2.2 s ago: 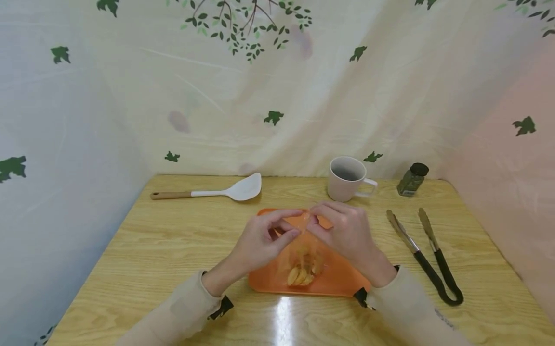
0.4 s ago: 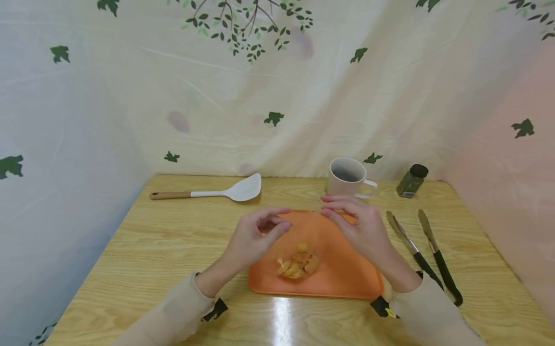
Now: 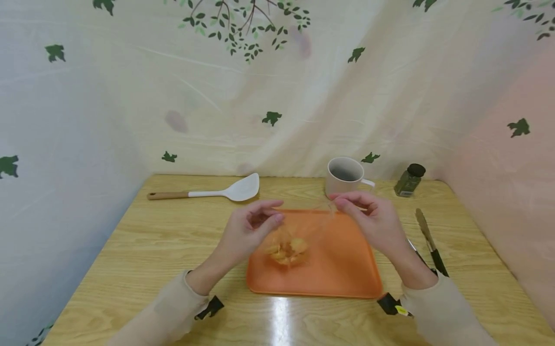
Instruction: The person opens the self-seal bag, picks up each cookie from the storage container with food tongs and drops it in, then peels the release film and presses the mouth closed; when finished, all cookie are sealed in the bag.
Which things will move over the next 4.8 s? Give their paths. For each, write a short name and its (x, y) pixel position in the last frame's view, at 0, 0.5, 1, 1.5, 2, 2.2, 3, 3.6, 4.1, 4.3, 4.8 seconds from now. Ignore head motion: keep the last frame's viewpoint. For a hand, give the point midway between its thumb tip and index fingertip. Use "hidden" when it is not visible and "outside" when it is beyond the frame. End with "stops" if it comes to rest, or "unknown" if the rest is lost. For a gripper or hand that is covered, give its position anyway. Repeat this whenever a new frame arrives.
clear self-seal bag of cookies: (292, 237) (288, 236) (286, 236) (286, 233) (293, 241) (288, 242) (279, 244) stops
thin release film strip: (330, 206) (338, 202) (355, 197) (379, 196) (386, 200) (408, 194) (415, 251) (395, 267) (383, 281) (382, 279) (382, 274)
left hand: (283, 212) (277, 208) (272, 207) (267, 208) (273, 218) (273, 222) (266, 220) (262, 222) stops
right hand: (337, 202) (355, 196) (382, 190) (411, 191) (425, 188) (436, 186) (429, 241) (402, 257) (380, 249) (378, 248) (377, 245)

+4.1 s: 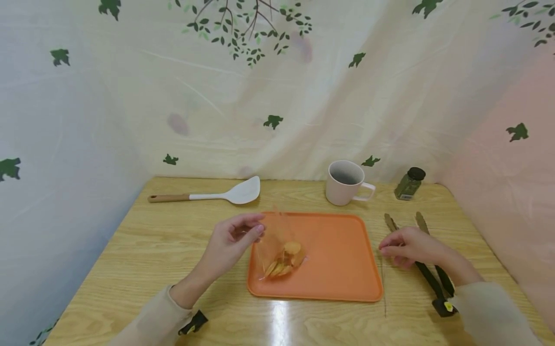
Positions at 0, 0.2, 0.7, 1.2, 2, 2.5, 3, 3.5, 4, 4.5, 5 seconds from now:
clear self-seal bag of cookies: (280, 248) (281, 248) (280, 248) (280, 248) (281, 248) (280, 248) (279, 248) (279, 249) (278, 248) (284, 241) (302, 256)
right hand: (381, 252) (379, 250) (378, 247) (383, 240) (347, 215) (276, 210) (278, 210) (286, 208) (292, 207) (313, 211) (335, 221)

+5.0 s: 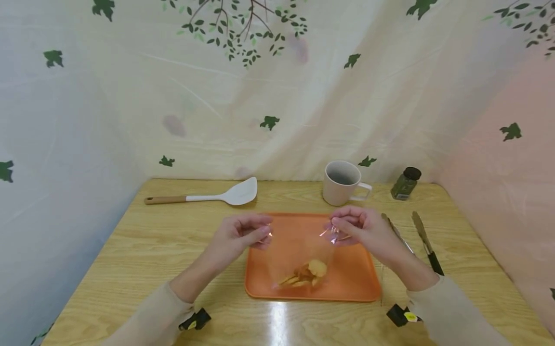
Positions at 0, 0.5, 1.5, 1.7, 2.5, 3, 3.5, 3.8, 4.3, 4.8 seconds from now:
left hand: (271, 228) (272, 221) (272, 223) (272, 223) (277, 224) (280, 225) (285, 223) (284, 229) (282, 227) (278, 227)
right hand: (331, 222) (331, 216) (335, 223) (337, 225) (340, 228) (337, 215) (289, 233) (291, 234) (314, 231) (335, 226)

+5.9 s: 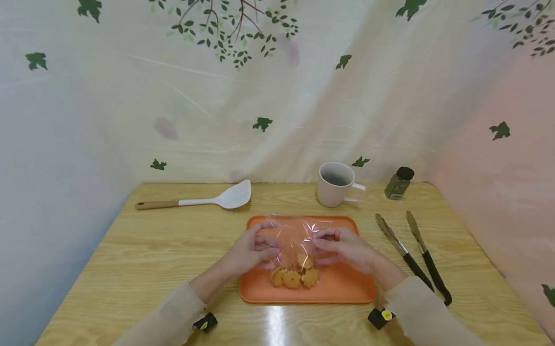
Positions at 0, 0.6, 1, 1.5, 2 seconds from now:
clear self-seal bag of cookies: (296, 255) (234, 251) (210, 255) (204, 258) (204, 257)
left hand: (279, 238) (218, 230) (192, 242) (188, 251) (188, 255)
right hand: (311, 241) (257, 237) (228, 240) (227, 242) (224, 248)

